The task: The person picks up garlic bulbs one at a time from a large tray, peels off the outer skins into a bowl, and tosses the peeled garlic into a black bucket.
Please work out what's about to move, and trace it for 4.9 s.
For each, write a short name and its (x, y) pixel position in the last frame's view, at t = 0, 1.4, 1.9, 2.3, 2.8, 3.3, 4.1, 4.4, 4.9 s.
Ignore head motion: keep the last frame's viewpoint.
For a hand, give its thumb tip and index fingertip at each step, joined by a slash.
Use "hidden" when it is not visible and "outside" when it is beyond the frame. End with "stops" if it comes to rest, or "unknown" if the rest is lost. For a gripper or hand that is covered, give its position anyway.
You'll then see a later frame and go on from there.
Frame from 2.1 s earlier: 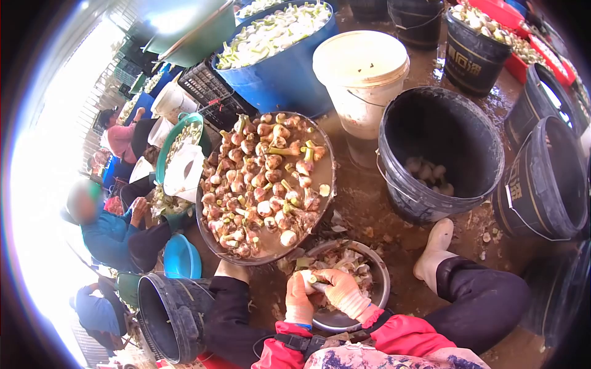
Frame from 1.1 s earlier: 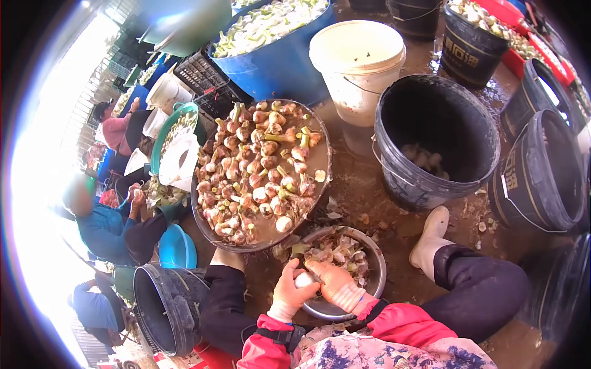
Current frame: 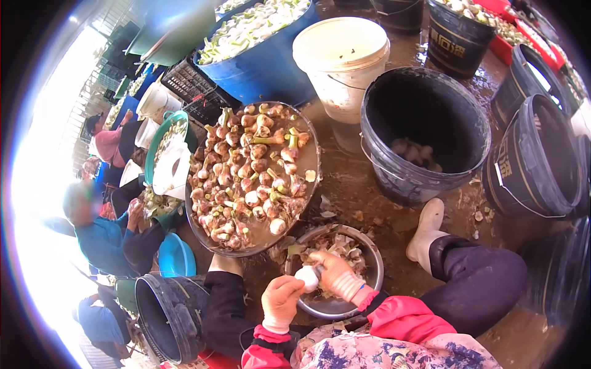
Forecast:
small paring knife: (319, 268) (316, 266) (317, 269) (316, 269) hidden hidden hidden (324, 270) (309, 290)
garlic bulb: (277, 226) (277, 222) (306, 276) (297, 270) (290, 270) (292, 275) (291, 281) stops
left hand: (303, 290)/(302, 285) (280, 226)/(271, 218) (320, 283)/(302, 267) (282, 267)/(289, 260) (261, 251)/(271, 250) (278, 267)/(282, 258) (294, 271)/(288, 270) (272, 275)/(291, 274) (275, 273)/(288, 275)
right hand: (314, 268)/(309, 258) (317, 266)/(313, 255) (309, 269)/(307, 252) (312, 268)/(303, 252) (303, 286)/(305, 278) (306, 278)/(302, 275) (305, 282)/(301, 265) (330, 273)/(323, 261) (309, 288)/(305, 286)

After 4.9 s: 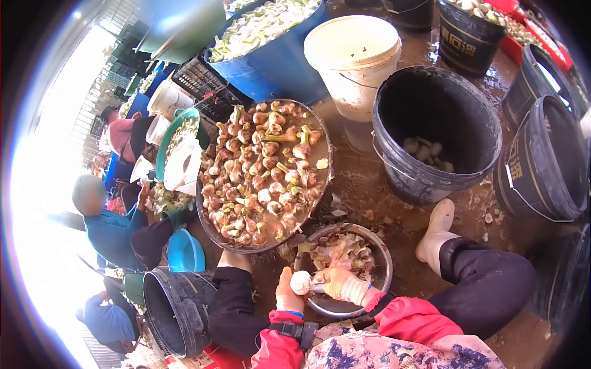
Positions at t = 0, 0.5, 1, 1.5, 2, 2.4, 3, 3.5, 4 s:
small paring knife: (318, 288) (315, 285) (321, 273) (313, 280) (316, 277) (317, 274) (320, 269) (322, 266) (326, 265)
garlic bulb: (301, 282) (298, 277) (301, 276) (258, 268) hidden hidden hidden hidden hidden
left hand: (284, 271)/(297, 272) (277, 268)/(295, 270) (282, 267)/(300, 268) (240, 267)/(256, 264) (260, 233)/(253, 230) (281, 228)/(279, 224) (322, 286)/(300, 259) (311, 286)/(297, 259) (296, 272)/(304, 257)
right hand: (318, 286)/(314, 284) (317, 284)/(312, 279) (315, 274)/(315, 264) (312, 278)/(308, 274) (336, 284)/(328, 267) (336, 276)/(332, 272) (315, 267)/(312, 251) (316, 265)/(314, 250) (320, 263)/(316, 251)

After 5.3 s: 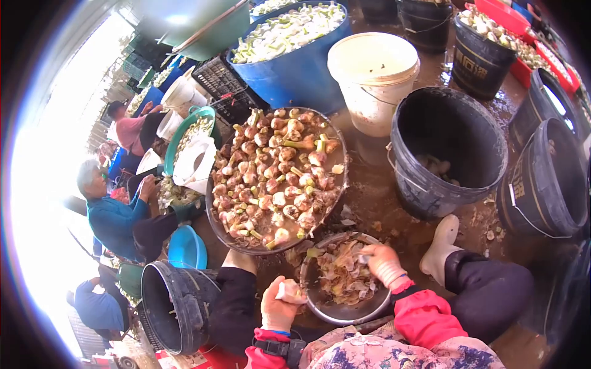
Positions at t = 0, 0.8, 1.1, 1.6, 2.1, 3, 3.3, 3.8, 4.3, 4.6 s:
small paring knife: (364, 259) (352, 263) (358, 258) (372, 246) (358, 249) (341, 252) (333, 274) (339, 269) hidden hidden
garlic bulb: (291, 292) (333, 296) (318, 283) (283, 279) (373, 196) hidden hidden hidden hidden hidden
garlic bulb: hidden hidden hidden hidden hidden (308, 246) (321, 279) (319, 274) (308, 274) (315, 262)
left hand: (276, 284)/(287, 277) (331, 303)/(331, 279) (324, 283)/(305, 268) (260, 270)/(279, 268) (340, 201)/(355, 197) (303, 237)/(306, 232) (334, 290)/(331, 266) (301, 267)/(319, 260) (274, 256)/(282, 257) (312, 273)/(292, 257)
right hand: (360, 258)/(359, 253) (352, 266)/(353, 257) (334, 280)/(324, 265) (357, 250)/(352, 232) (338, 289)/(331, 282) (336, 252)/(334, 240) (328, 273)/(324, 257) (338, 268)/(330, 255) (326, 284)/(315, 275) (328, 275)/(322, 267)

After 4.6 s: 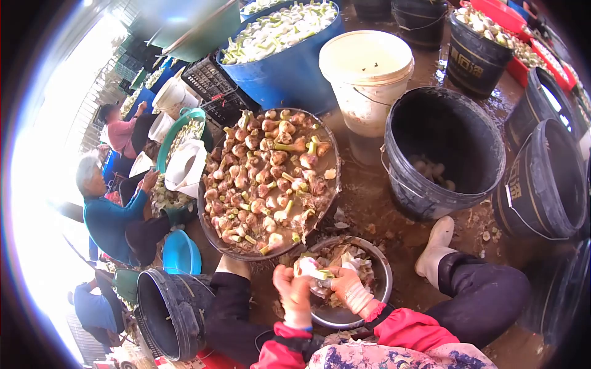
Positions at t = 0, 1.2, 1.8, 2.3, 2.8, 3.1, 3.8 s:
garlic bulb: (307, 269) (303, 294) (278, 287) (452, 146) hidden hidden hidden
left hand: (305, 281)/(284, 265) (291, 287)/(295, 281) (269, 286)/(279, 282) (339, 182)/(329, 169) (290, 187)/(286, 184) (317, 190)/(311, 182) (300, 276)/(305, 273)
right hand: (322, 282)/(315, 274) (319, 283)/(314, 268) (331, 288)/(321, 282) (336, 286)/(324, 275) (344, 276)/(334, 267) (337, 272)/(331, 264) (326, 278)/(321, 262)

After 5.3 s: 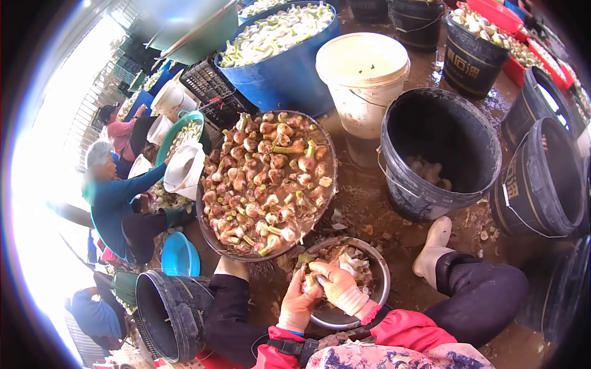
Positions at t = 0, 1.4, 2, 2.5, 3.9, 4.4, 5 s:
small paring knife: (322, 280) (332, 274) (321, 285) hidden (331, 285) (305, 315) hidden
garlic bulb: (311, 284) (317, 296) (315, 299) (307, 292) (301, 307) (298, 308) (265, 339)
left hand: (312, 287)/(310, 270) (319, 304)/(301, 268) (327, 309)/(301, 276) (313, 292)/(294, 277) (303, 320)/(281, 282) (310, 317)/(292, 292) (265, 352)/(259, 318)
right hand: (316, 278)/(311, 265) (327, 272)/(322, 263) (318, 287)/(312, 273) (314, 292)/(308, 281) (332, 287)/(322, 278) (304, 315)/(294, 303) (304, 307)/(296, 305)

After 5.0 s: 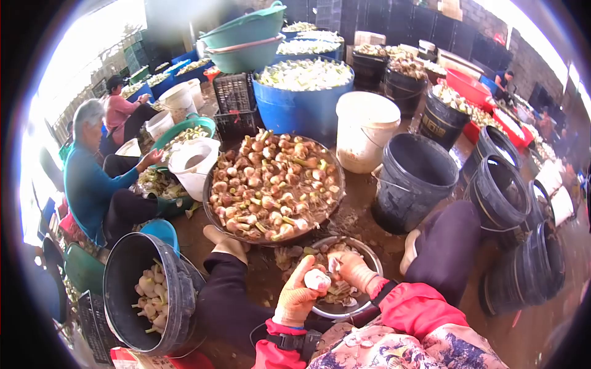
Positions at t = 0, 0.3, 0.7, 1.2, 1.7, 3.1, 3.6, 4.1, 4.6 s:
small paring knife: hidden hidden hidden (338, 247) (362, 241) (362, 241) (360, 245) (359, 240) (351, 244)
garlic bulb: (317, 280) (205, 267) hidden hidden hidden hidden hidden hidden hidden
garlic bulb with green stem: hidden hidden hidden hidden (327, 218) (352, 244) (348, 249) (346, 240) (336, 239)
left hand: (316, 296)/(312, 258) (202, 287)/(192, 255) (342, 250)/(336, 251) (313, 223)/(298, 222) (318, 218)/(318, 215) (361, 251)/(347, 235) (357, 251)/(343, 240) (336, 232)/(343, 231) (333, 229)/(332, 234)
right hand: (333, 268)/(326, 267) (333, 284)/(324, 283) (327, 271)/(329, 269) (341, 245)/(333, 245) (362, 237)/(357, 232) (360, 238)/(354, 230) (360, 245)/(356, 233) (356, 239)/(352, 230) (349, 242)/(344, 235)

